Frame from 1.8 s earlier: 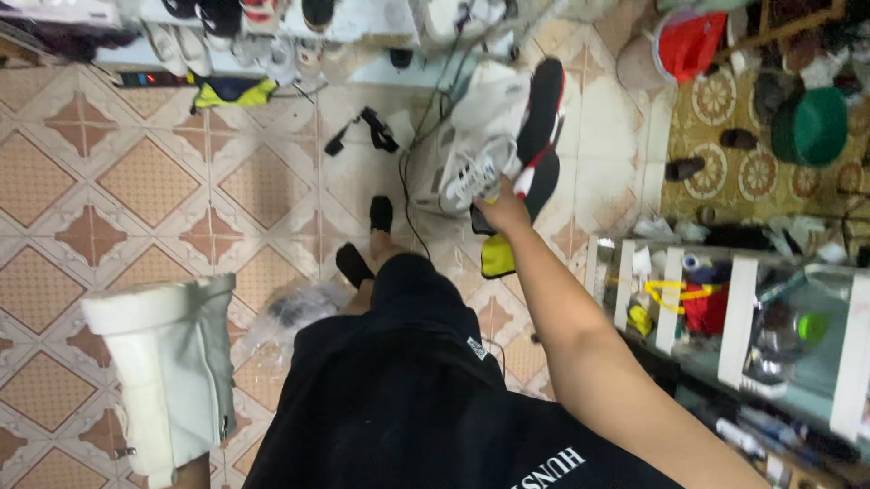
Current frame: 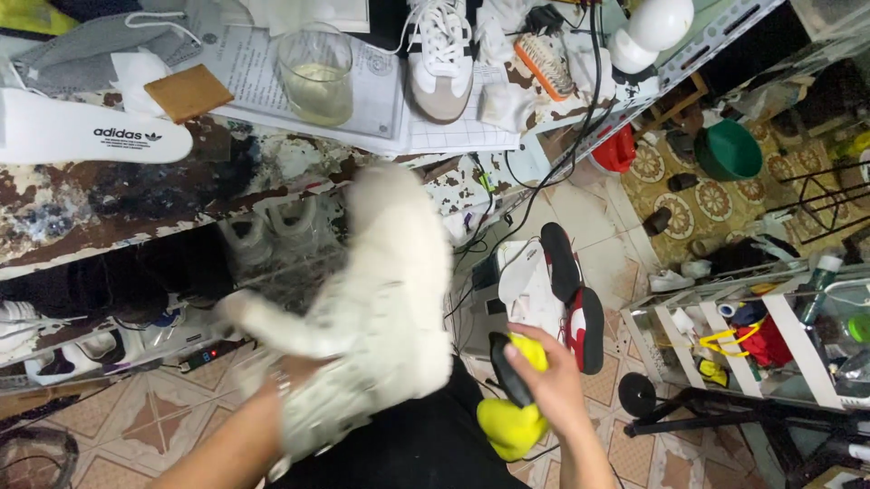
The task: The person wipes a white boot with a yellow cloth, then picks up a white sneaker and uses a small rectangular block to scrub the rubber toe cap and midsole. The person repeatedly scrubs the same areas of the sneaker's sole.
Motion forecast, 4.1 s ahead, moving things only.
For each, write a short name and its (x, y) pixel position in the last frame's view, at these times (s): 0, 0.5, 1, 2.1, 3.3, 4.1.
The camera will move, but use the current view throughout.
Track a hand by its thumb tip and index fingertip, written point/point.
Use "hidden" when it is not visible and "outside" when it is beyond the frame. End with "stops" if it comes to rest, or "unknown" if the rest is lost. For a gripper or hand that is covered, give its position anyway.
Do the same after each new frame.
white boot: hidden (500, 319) (533, 321) (533, 301) (543, 321) (543, 321)
yellow cloth with black edge: (514, 401) (538, 379) (590, 412) (524, 369) (556, 269) (504, 97)
white sneaker with black stripes: (440, 52) (440, 52) (440, 52) (440, 52) (447, 41) (379, 212)
right hand: (508, 347)/(507, 328) (475, 421)/(552, 321) (542, 388)/(541, 349) (531, 351)/(549, 344) (588, 263)/(577, 223) (460, 80)/(353, 86)

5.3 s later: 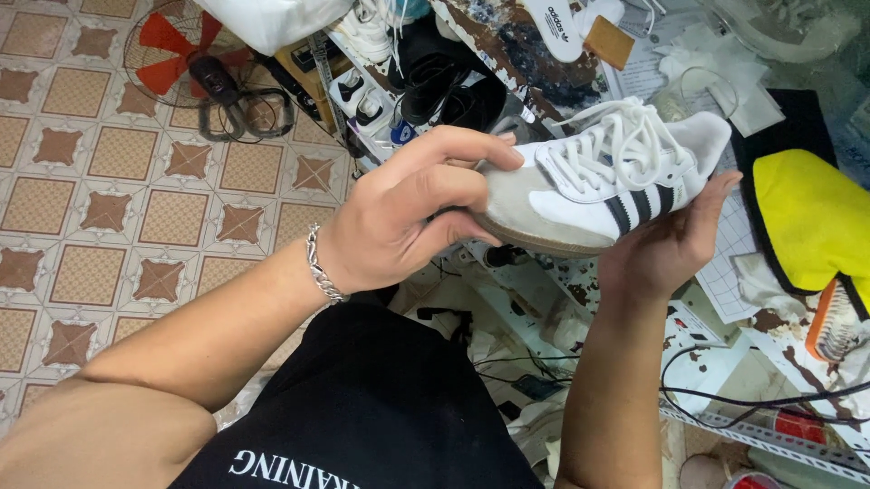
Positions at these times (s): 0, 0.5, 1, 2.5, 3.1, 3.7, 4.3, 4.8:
white sneaker with black stripes: (605, 179) (600, 186) (582, 180) (571, 189) (564, 199) (457, 65) (535, 19) (581, 75)
small tan rectangular block: (608, 42) (608, 42) (608, 42) (608, 42) (608, 42) (608, 42) (623, 121) (602, 221)
left hand: (495, 221)/(486, 203) (491, 222)/(488, 200) (484, 202)/(475, 194) (478, 219)/(486, 208) (480, 240)/(484, 204) (394, 132)/(435, 100) (505, 114)/(535, 82) (570, 164)/(607, 134)
right hand: (731, 181)/(703, 124) (726, 192)/(699, 131) (712, 183)/(676, 132) (693, 184)/(642, 138) (672, 202)/(651, 167) (603, 75)/(612, 60) (625, 114)/(641, 113) (583, 204)/(610, 221)

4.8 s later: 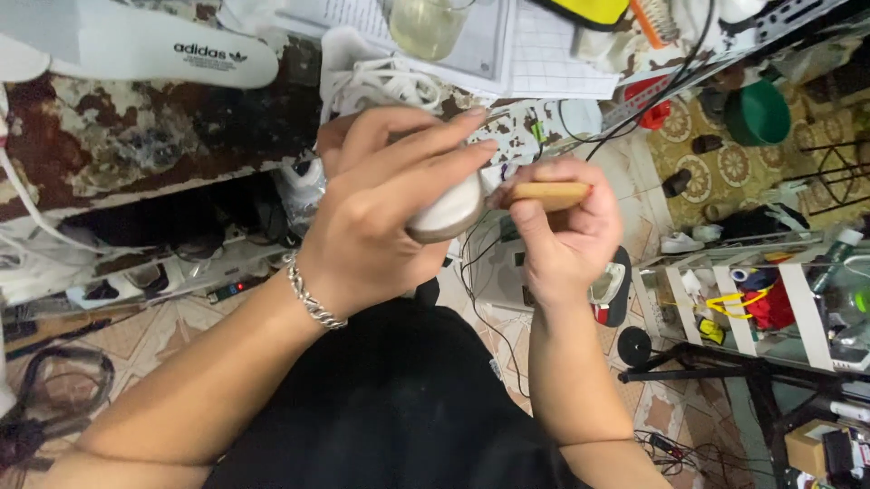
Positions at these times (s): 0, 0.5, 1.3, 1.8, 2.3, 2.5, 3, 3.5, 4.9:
white sneaker with black stripes: (405, 136) (424, 142) (424, 144) (424, 136) (425, 156) (427, 162) (434, 159) stops
small tan rectangular block: (549, 194) (549, 210) (542, 209) (555, 198) (555, 213) (549, 229) (543, 240) (531, 255) (527, 252)
left hand: (475, 188)/(486, 150) (473, 211)/(516, 167) (446, 221)/(502, 182) (451, 203)/(502, 172) (499, 214)/(478, 236) (485, 212)/(477, 237) (481, 204)/(483, 231) (487, 206)/(510, 185) (463, 217)/(507, 180)
right hand: (521, 200)/(542, 180) (529, 215)/(531, 192) (523, 214)/(517, 197) (537, 199)/(536, 181) (524, 219)/(541, 194) (525, 237)/(528, 219) (536, 237)/(520, 220) (522, 239)/(511, 231) (520, 249)/(507, 233)

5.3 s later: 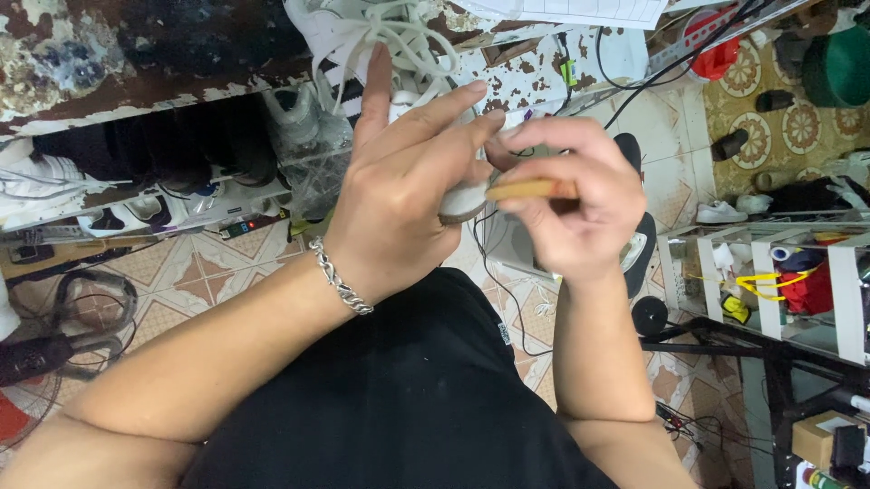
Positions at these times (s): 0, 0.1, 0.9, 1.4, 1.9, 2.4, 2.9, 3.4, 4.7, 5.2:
white sneaker with black stripes: (405, 90) (405, 91) (412, 97) (418, 95) (418, 91) (416, 97) (412, 94) (410, 98) (402, 108) (404, 114)
small tan rectangular block: (531, 192) (525, 201) (534, 195) (543, 197) (524, 219) (515, 225) (531, 206) (531, 197) (530, 165) (518, 203)
left hand: (448, 164)/(493, 128) (460, 158)/(495, 126) (460, 165)/(496, 128) (485, 154)/(503, 134) (507, 162)/(506, 119) (533, 174)/(508, 121) (475, 167)/(502, 119) (463, 171)/(497, 140) (474, 161)/(492, 140) (472, 167)/(491, 145)
right hand: (503, 197)/(504, 177) (498, 203)/(497, 183) (509, 200)/(507, 181) (519, 202)/(518, 184) (502, 218)/(501, 196) (507, 220)/(493, 194) (507, 202)/(505, 186) (506, 197)/(504, 192) (524, 201)/(521, 176) (494, 217)/(498, 210)

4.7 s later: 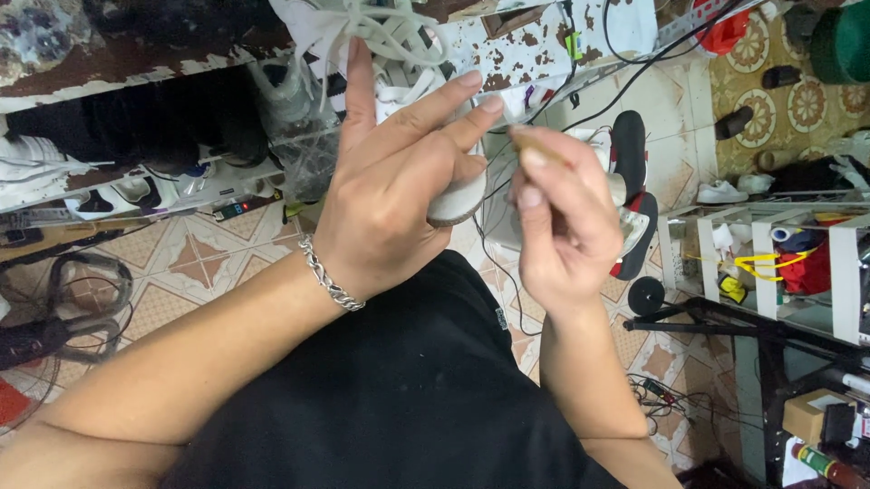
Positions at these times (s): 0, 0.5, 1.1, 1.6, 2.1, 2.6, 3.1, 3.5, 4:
white sneaker with black stripes: (397, 84) (400, 90) (388, 92) (337, 115) (300, 116) (306, 110) (304, 98) (316, 97) (315, 92)
small tan rectangular block: (536, 147) (522, 187) (524, 181) (499, 185) (423, 172) (421, 156) (395, 225) (426, 171) (382, 242)
left hand: (476, 143)/(495, 119) (474, 148)/(494, 125) (464, 156)/(479, 136) (429, 198)/(406, 134) (359, 197)/(353, 137) (372, 195)/(355, 139) (382, 192)/(362, 125) (348, 183)/(366, 136) (381, 193)/(378, 138)
right hand: (528, 185)/(527, 158) (496, 202)/(500, 195) (509, 196)/(510, 198) (478, 189)/(485, 169) (395, 170)/(396, 161) (404, 152)/(392, 165) (362, 227)/(367, 204) (400, 156)/(399, 166) (364, 239)/(355, 223)

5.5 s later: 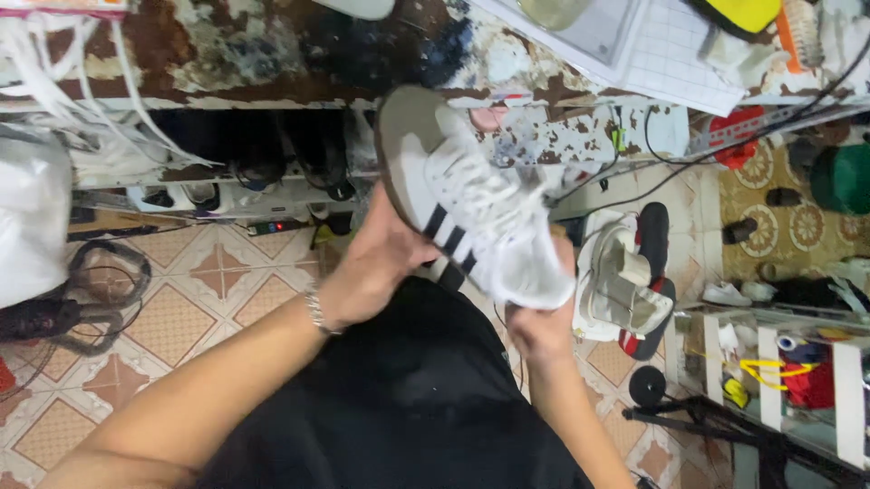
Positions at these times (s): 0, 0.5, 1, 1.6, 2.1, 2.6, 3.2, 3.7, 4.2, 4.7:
white sneaker with black stripes: (473, 204) (484, 265) (447, 283) (413, 284) (448, 276) (490, 268) (557, 269) (627, 287) (620, 306) (614, 315)
small tan rectangular block: hidden hidden (523, 229) (475, 167) (523, 179) (576, 187) (677, 249) (725, 253) (724, 259) (716, 270)
left hand: (413, 232)/(417, 151) (443, 239)/(449, 173) (405, 241)/(422, 204) (353, 238)/(370, 200) (400, 219)/(428, 192) (461, 215)/(481, 190) (597, 218)/(586, 168) (701, 248)/(700, 205) (691, 265)/(693, 223) (682, 273)/(682, 236)
right hand: (553, 299)/(546, 224) (505, 422)/(520, 287) (511, 243)/(542, 214) (479, 194)/(492, 167) (525, 208)/(519, 173) (578, 210)/(581, 175) (664, 247)/(668, 230) (712, 239)/(706, 228) (713, 245)/(702, 235) (702, 255)/(691, 243)

